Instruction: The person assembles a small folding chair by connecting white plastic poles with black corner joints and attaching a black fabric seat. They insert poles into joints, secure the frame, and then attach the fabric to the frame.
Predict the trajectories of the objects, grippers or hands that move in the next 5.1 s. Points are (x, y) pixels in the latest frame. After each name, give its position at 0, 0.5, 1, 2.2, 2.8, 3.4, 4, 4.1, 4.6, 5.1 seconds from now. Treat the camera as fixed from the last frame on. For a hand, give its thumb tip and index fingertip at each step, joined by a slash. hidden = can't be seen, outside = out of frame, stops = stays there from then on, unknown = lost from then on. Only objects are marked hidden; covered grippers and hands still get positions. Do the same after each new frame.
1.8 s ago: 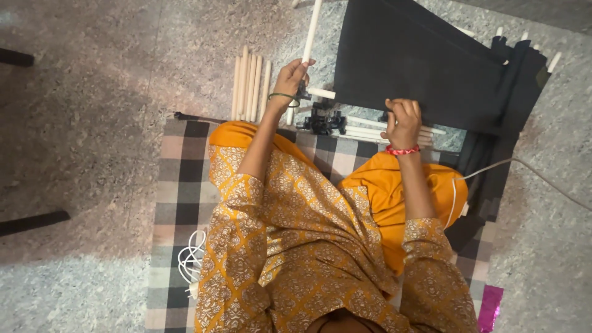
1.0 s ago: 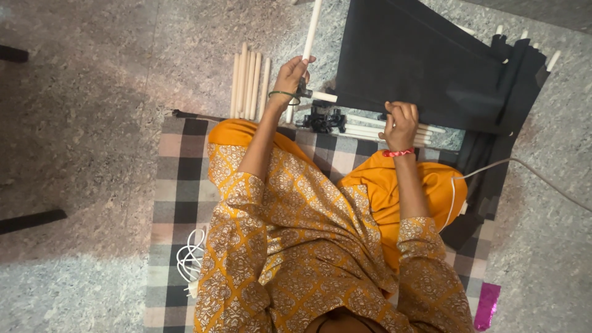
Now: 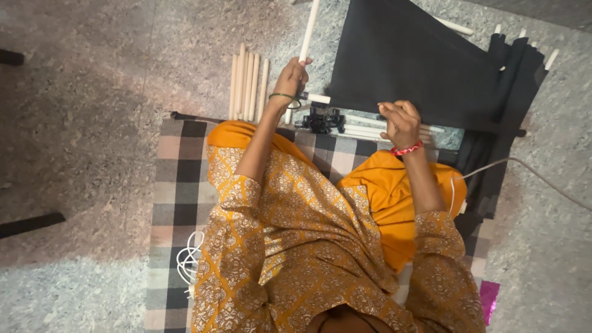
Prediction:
black fabric seat on white pole frame: (407, 67) (400, 60) (392, 60) (378, 55) (376, 53) (371, 47) (402, 42) (403, 42) (404, 44) (382, 54)
white pole side frame with black corner joints: (453, 26) (453, 26) (453, 26) (453, 26) (453, 26) (385, 104) (449, 104) (460, 106) (533, 73) (552, 72)
left hand: (300, 63)/(309, 64) (303, 74)/(306, 63) (289, 72)/(294, 58) (266, 73)/(271, 58) (249, 67)/(256, 52) (248, 69)/(255, 54) (250, 65)/(257, 51) stops
right hand: (385, 110)/(381, 107) (383, 107)/(380, 100) (360, 104)/(359, 99) (471, 107)/(462, 104) (483, 109)/(481, 96) (368, 111)/(383, 105) (444, 97)/(446, 91) (461, 99)/(457, 99) (506, 106)/(496, 106) (543, 109)/(528, 97)

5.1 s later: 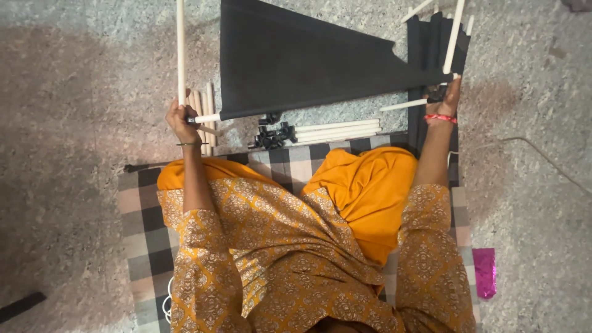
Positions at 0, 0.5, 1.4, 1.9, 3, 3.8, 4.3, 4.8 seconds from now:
black fabric seat on white pole frame: (305, 63) (301, 62) (297, 62) (278, 62) (292, 56) (279, 25) (265, 35) (270, 25)
white pole side frame with black corner joints: (454, 42) (453, 33) (417, 77) (417, 77) (437, 79) (443, 45) (453, 38) (468, 38)
left hand: (179, 104)/(186, 91) (175, 106)/(185, 91) (189, 100)/(195, 86) (190, 98)/(198, 85) (192, 91)/(186, 77) outside outside outside
right hand: (463, 75)/(448, 67) (443, 65)/(435, 62) (311, 96)/(312, 91) (284, 97)/(293, 86) (429, 106)/(449, 109) (404, 83)/(402, 84) (414, 104)/(427, 98) (424, 113)/(447, 103)

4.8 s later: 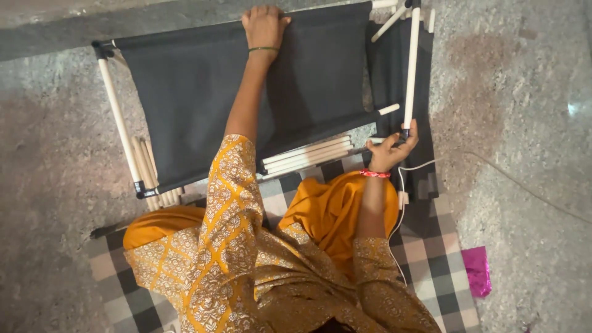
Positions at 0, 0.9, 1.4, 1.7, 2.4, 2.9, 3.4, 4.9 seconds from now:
black fabric seat on white pole frame: (245, 93) (237, 88) (239, 88) (237, 89) (258, 97) (277, 109) (274, 109) (265, 101)
white pole side frame with black corner joints: (413, 67) (411, 67) (411, 64) (407, 62) (419, 70) (433, 75) (428, 70) (418, 62)
left hand: (288, 19)/(279, 15) (284, 11)/(274, 5) (285, 12)/(275, 6) (285, 13)/(276, 7) (348, 128)/(349, 122) (366, 142)/(374, 129) (364, 144)/(373, 129) (361, 141)/(368, 122)
right hand: (396, 135)/(413, 122) (396, 137)/(412, 122) (392, 133)/(410, 118) (391, 134)/(405, 117) (422, 124)/(424, 109) (441, 115)/(440, 101) (439, 117)/(434, 99) (461, 116)/(435, 97)

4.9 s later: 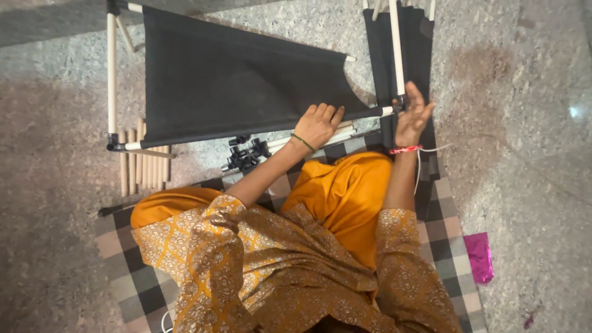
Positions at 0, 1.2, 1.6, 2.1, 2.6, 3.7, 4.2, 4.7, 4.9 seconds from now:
black fabric seat on white pole frame: (236, 79) (232, 82) (238, 75) (249, 69) (247, 62) hidden (237, 61) (236, 57) (246, 71)
white pole side frame with black corner joints: (397, 46) (402, 38) (406, 40) (404, 45) (399, 47) (397, 48) (396, 46) (392, 45) (389, 56)
left hand: (334, 125)/(341, 105) (336, 47)/(333, 44) (347, 29)/(342, 18) outside outside unknown
right hand: (435, 103)/(413, 83) (395, 16)/outside outside outside outside (394, 1)/outside (391, 2)/outside outside (380, 28)/outside

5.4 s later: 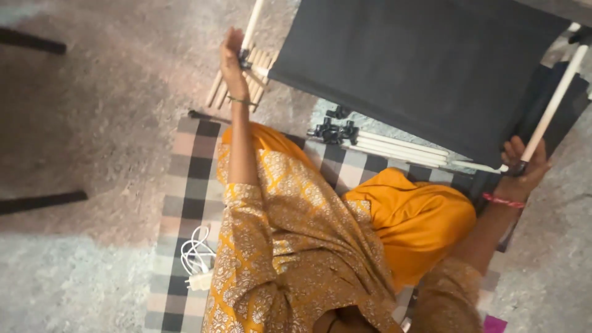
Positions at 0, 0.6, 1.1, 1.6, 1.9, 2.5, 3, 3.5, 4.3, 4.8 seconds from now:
black fabric seat on white pole frame: (412, 69) (392, 72) (403, 74) (404, 74) (397, 77) (391, 77) (390, 75) (399, 73) (402, 55) (417, 26)
white pole side frame with black corner joints: (555, 102) (540, 92) (563, 106) (563, 108) (546, 89) (526, 93) (533, 88) (546, 112) (559, 89) (572, 64)
left hand: (227, 55)/(229, 32) (265, 67)/(232, 54) (262, 75)/(233, 66) (261, 74)/(237, 67) (234, 72)/(252, 64) (240, 66)/(254, 59) (238, 64)/(256, 61) (235, 63)/(250, 72) (233, 62)/(245, 65) outside
right hand: (552, 155)/(541, 134) (518, 159)/(525, 153) (528, 166)/(545, 152) (537, 163)/(543, 153) (531, 149)/(553, 143) (506, 142)/(535, 132) (536, 151)/(538, 131) outside (584, 127)/(555, 99) outside

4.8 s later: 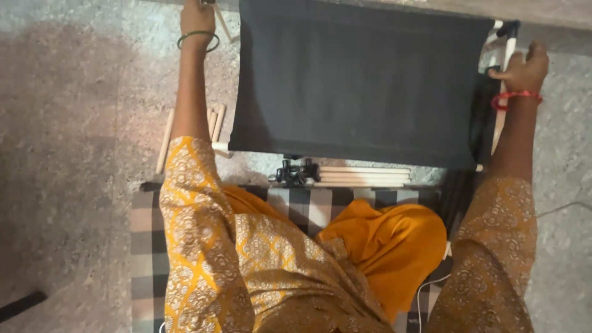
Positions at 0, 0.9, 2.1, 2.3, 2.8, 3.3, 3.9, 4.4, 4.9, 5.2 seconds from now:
black fabric seat on white pole frame: (356, 83) (353, 74) (348, 115) (348, 115) (343, 132) (339, 133) stops
white pole side frame with black corner joints: (504, 93) (499, 92) (485, 131) (485, 131) (471, 135) (471, 137) (477, 149) (474, 151) (472, 142) (472, 140)
right hand: (519, 54)/(524, 45) (507, 46)/(512, 28) (512, 118)/(518, 105) (475, 173)/(492, 158) (446, 168)/(452, 156) (443, 174)/(463, 160) (461, 181)/(490, 174) (474, 177)/(477, 167) (467, 169)/(475, 164) (470, 172)/(480, 162)

